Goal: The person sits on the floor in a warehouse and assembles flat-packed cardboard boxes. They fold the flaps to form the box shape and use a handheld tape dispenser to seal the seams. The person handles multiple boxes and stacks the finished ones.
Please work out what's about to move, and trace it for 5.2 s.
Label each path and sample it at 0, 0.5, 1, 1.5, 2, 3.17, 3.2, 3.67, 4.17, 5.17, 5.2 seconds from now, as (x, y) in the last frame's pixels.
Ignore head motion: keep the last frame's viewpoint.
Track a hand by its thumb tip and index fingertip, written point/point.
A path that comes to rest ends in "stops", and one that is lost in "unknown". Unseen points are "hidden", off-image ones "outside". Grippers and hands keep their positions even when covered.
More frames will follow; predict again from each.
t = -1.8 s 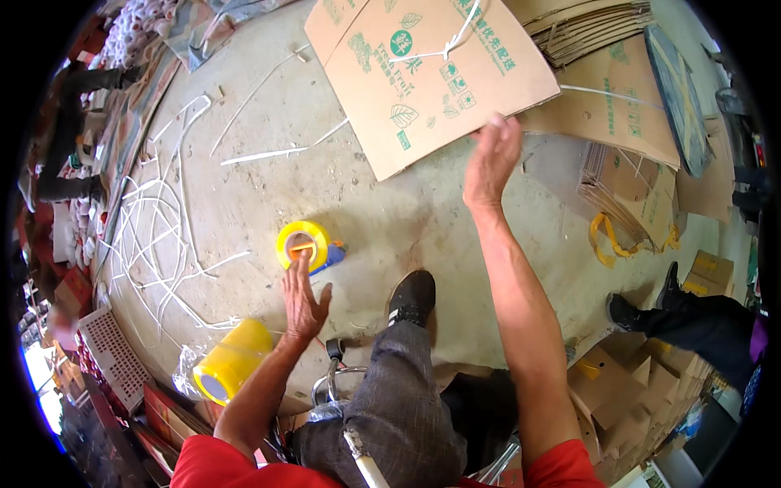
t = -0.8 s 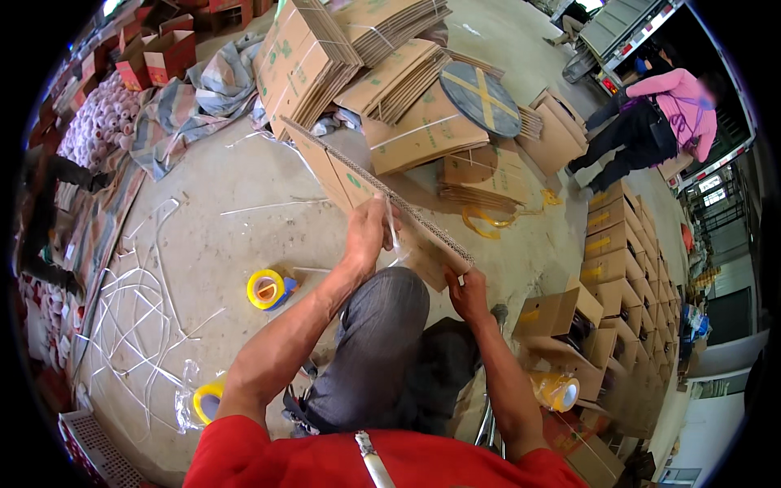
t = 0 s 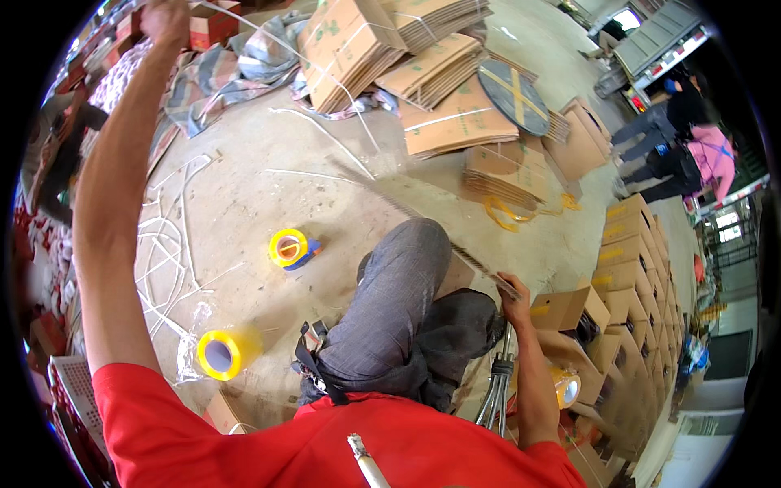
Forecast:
brown cardboard box with green print: (427, 226) (449, 203) (429, 196) (423, 196) (435, 197) (449, 210) (448, 210) (448, 207) stops
white plastic strap: (299, 55) (327, 127) stops
left hand: outside (257, 174)/(228, 161) (423, 128)/(386, 110) (409, 139)/(378, 125) (396, 145)/(380, 138) (413, 211)/(398, 194) (415, 211)/(399, 196) (420, 206)/(402, 197) (421, 209)/(393, 205) (424, 205)/(400, 197) (425, 204)/(401, 196)
right hand: (496, 279)/(496, 272) (496, 279)/(496, 277) (489, 291)/(492, 275) (497, 257)/(486, 253) (502, 253)/(504, 252) (475, 241)/(477, 231) (476, 241)/(477, 232) (486, 224)/(493, 223) (490, 202)/(500, 212) (524, 238)/(511, 235) (528, 242)/(511, 235)

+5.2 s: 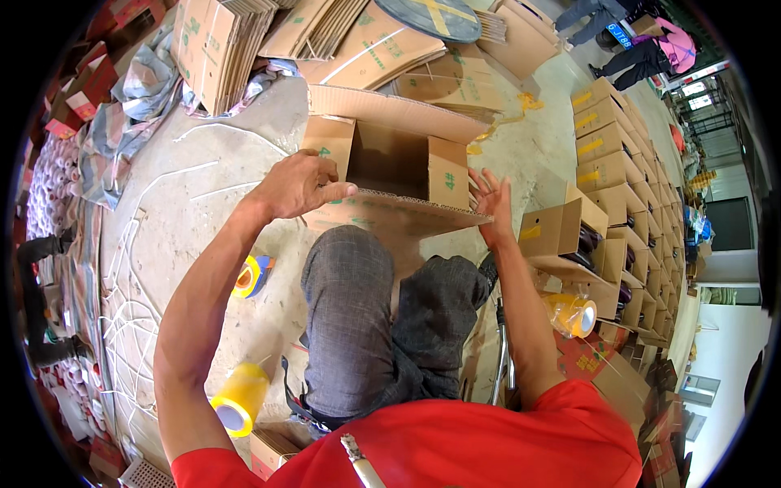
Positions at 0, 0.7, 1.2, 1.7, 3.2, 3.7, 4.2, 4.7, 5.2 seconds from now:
brown cardboard box with green print: (393, 165) (387, 165) (400, 176) (397, 175) (396, 183) (398, 184) (397, 184) (383, 189) (387, 189)
left hand: (354, 189)/(326, 186) (340, 161)/(314, 133) (344, 174)/(322, 141) (348, 141)/(353, 133) (397, 194)/(399, 151) (406, 192)/(401, 144) (415, 194)/(408, 144) (357, 167)/(332, 119) (363, 172)/(337, 121)
right hand: (501, 178)/(479, 172) (465, 180)/(471, 174) (466, 195)/(460, 194) (463, 196)/(458, 191) (461, 197)/(459, 191) (461, 200)/(464, 191) (472, 188)/(461, 191) (473, 183)/(461, 188) (475, 185)/(469, 189)

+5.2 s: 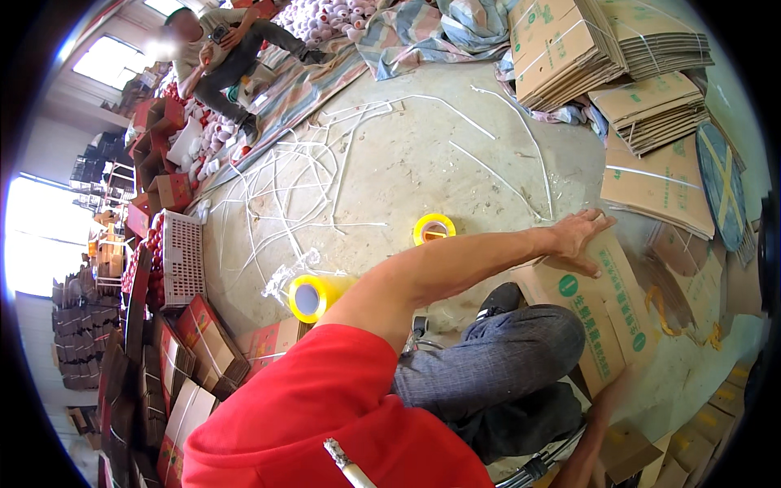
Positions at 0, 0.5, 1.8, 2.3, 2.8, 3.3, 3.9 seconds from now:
brown cardboard box with green print: (592, 305) (597, 285) (597, 288) (597, 311) (582, 296) (597, 325) (597, 325)
blue and orange tape dispenser with yellow tape: (434, 232) (434, 232) (500, 241) (597, 283) (624, 317) (624, 310) (627, 307)
left hand: (592, 276)/(611, 218) (558, 230)/(554, 197) (487, 254)/(495, 210) (590, 295)/(610, 251) (608, 336)/(631, 308) (612, 330)/(641, 309) (611, 329)/(638, 308)
right hand: (633, 366)/(626, 362) (638, 358)/(630, 350) (627, 344)/(621, 342) (620, 344)/(618, 336) (622, 344)/(620, 335) (652, 341)/(639, 337) (648, 337)/(635, 328)

